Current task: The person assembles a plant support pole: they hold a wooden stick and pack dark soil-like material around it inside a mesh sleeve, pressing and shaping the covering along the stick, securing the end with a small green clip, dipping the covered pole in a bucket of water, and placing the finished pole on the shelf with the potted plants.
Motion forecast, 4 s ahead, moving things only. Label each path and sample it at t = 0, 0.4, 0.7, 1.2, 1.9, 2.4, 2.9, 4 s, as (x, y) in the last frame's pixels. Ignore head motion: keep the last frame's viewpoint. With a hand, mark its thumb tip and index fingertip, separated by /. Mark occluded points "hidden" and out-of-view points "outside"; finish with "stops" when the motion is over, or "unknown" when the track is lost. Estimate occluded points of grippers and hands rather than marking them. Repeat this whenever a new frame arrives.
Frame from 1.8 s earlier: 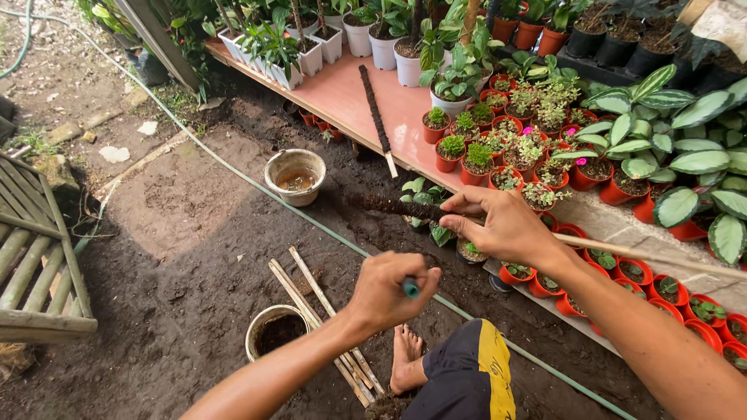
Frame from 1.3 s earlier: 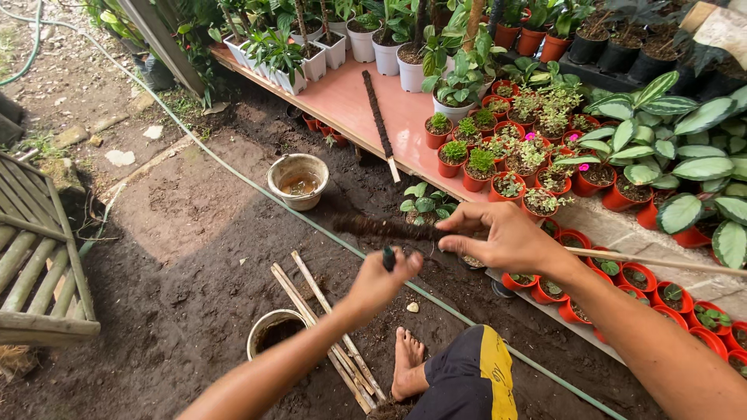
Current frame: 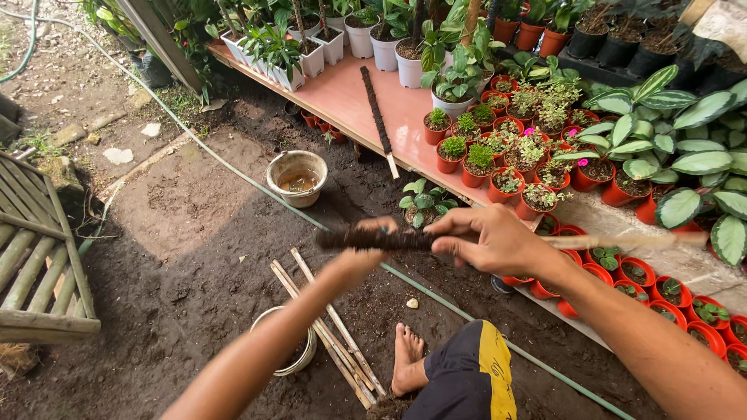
wooden stick partly wrapped in dark moss: (484, 241) (488, 237) (481, 243) (487, 233) (495, 228) (500, 222) (496, 222) (490, 244)
small green spool of black thread: hidden hidden (379, 229) (402, 229) (402, 219) (445, 289) (405, 263) (377, 199)
left hand: (416, 236)/(396, 243) (424, 250)/(410, 247) (415, 235)/(396, 243) (413, 235)/(393, 229) (412, 215)/(400, 213) (436, 273)/(437, 273) (439, 259)/(417, 271) (410, 221)/(376, 219)
right hand: (436, 249)/(427, 235) (440, 251)/(435, 236) (440, 257)/(431, 233) (442, 260)/(431, 246) (446, 251)/(436, 237) (448, 226)/(445, 211) (445, 232)/(442, 215) (450, 276)/(442, 268)

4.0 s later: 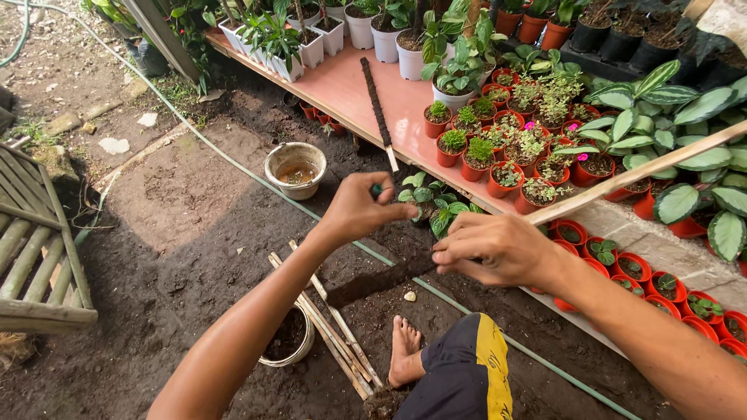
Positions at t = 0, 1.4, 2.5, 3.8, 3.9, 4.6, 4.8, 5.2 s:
wooden stick partly wrapped in dark moss: (490, 237) (495, 225) (497, 231) (494, 245) (487, 247) (448, 233) (475, 202) (443, 153)
small green spool of black thread: (377, 191) (387, 250) (396, 198) (407, 224) (389, 211) (410, 250) (426, 291) (345, 304)
left hand: (410, 214)/(376, 211) (430, 250)/(411, 267) (416, 222)/(392, 214) (418, 230)/(399, 227) (420, 226)/(386, 221) (428, 226)/(425, 225) (438, 268)/(437, 266) (354, 293)/(352, 300)
right hand: (450, 268)/(441, 260) (449, 239)/(441, 216) (445, 256)/(438, 233) (440, 261)/(438, 245) (439, 266)/(437, 243) (437, 208)/(440, 199) (457, 180)/(464, 175) (441, 139)/(451, 134)

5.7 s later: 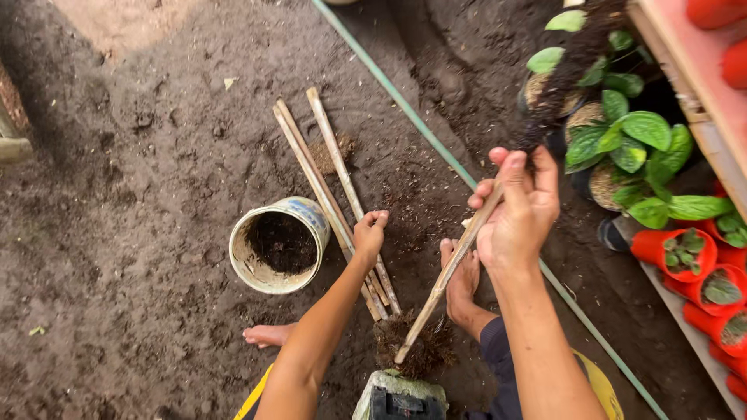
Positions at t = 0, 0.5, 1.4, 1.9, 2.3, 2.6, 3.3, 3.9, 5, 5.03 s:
wooden stick partly wrapped in dark moss: (504, 181) (493, 188) (440, 196) (442, 200) (436, 201) (435, 203) (430, 202) (432, 210) (438, 215) (439, 217)
small green spool of black thread: (407, 240) (436, 239) stops
left hand: (386, 208)/(387, 213) (374, 242)/(378, 245) (289, 253)/(285, 247) (295, 241)/(295, 232) (287, 238)/(292, 223) (288, 243)/(289, 244) (375, 191)/(379, 179) (429, 159)/(410, 151) (429, 171)/(412, 166) (429, 171)/(412, 166)
right hand: (518, 160)/(525, 147) (506, 149)/(515, 135) (443, 168)/(442, 160) (443, 172)/(440, 166) (434, 178)/(434, 162) (436, 177)/(432, 160) (434, 176)/(428, 153) (431, 183)/(420, 165) (449, 168)/(437, 172) (449, 169)/(437, 172)

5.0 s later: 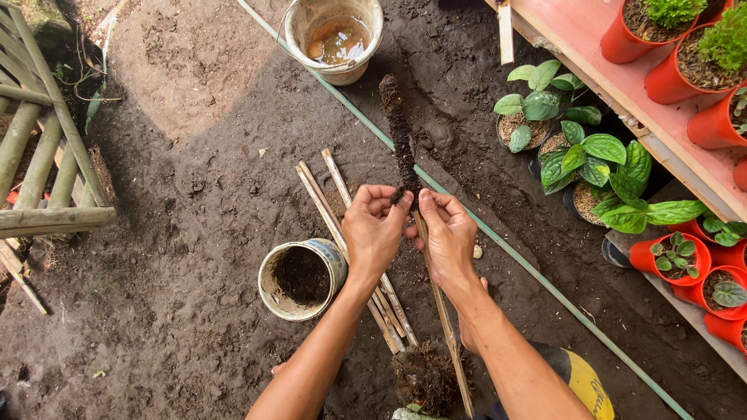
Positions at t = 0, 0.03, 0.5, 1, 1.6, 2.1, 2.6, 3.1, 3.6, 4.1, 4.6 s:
wooden stick partly wrapped in dark moss: (423, 233) (423, 234) (425, 235) (425, 235) (427, 237) (429, 237) (430, 236) (441, 237) (434, 235) stops
left hand: (408, 196)/(396, 195) (408, 196)/(397, 195) (409, 200)/(404, 184) (409, 206)/(406, 196) (416, 206)/(408, 193) (420, 207)/(415, 194) (421, 205)/(416, 192) (426, 213)/(423, 191) (314, 296)/(314, 290) (314, 276)/(310, 273) (303, 269)/(303, 262)
right hand: (425, 193)/(419, 198) (425, 193)/(418, 198) (428, 191)/(421, 199) (432, 188)/(419, 197) (434, 190)/(420, 199) (435, 194)/(423, 194) (436, 194)/(426, 194) (441, 193)/(435, 194) (437, 193)/(433, 201) stops

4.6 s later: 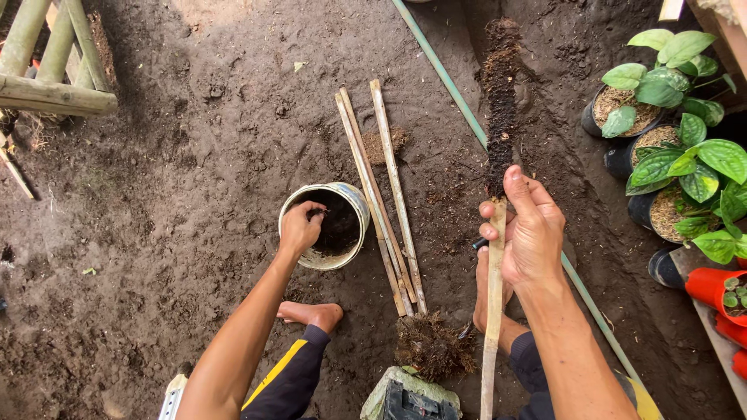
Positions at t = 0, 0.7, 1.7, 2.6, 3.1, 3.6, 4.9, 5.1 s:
left hand: (322, 212)/(322, 204) (334, 206)/(334, 198) (496, 186)/(491, 167) (498, 187)/(494, 173) (499, 192)/(494, 178) (505, 192)/(500, 177) (488, 189)/(484, 174) (483, 190)/(483, 175)
right hand: (518, 173)/(509, 180) (519, 173)/(509, 183) (522, 173)/(501, 178) (516, 174)/(496, 179) (517, 177)/(502, 177) (516, 180)/(511, 177) (508, 183)/(494, 183) (504, 184)/(492, 183)

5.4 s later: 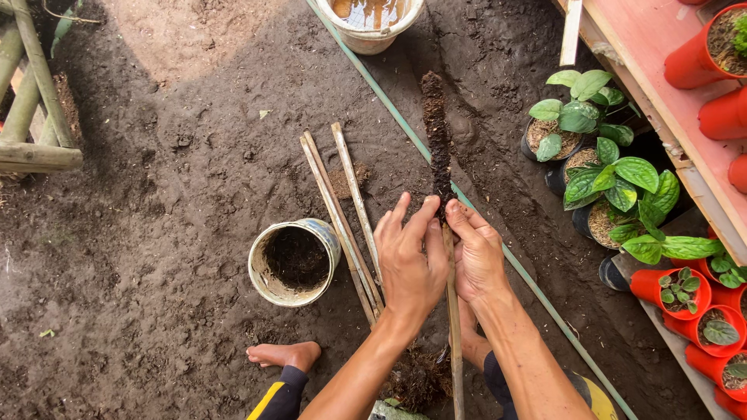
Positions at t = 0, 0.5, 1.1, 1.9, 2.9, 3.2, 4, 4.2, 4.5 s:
wooden stick partly wrapped in dark moss: (448, 243) (455, 245) (510, 235) (500, 224) outside hidden hidden hidden hidden
small green spool of black thread: hidden hidden (447, 265) (419, 253) hidden hidden outside (417, 382) outside
left hand: (435, 223)/(430, 195) (460, 234)/(437, 195) (436, 273)/(439, 256) (420, 263)/(421, 257) unknown
right hand: (455, 207)/(447, 205) (460, 207)/(454, 207) (528, 200)/(521, 196) (506, 196)/(509, 192) (641, 381)/(689, 288) unknown

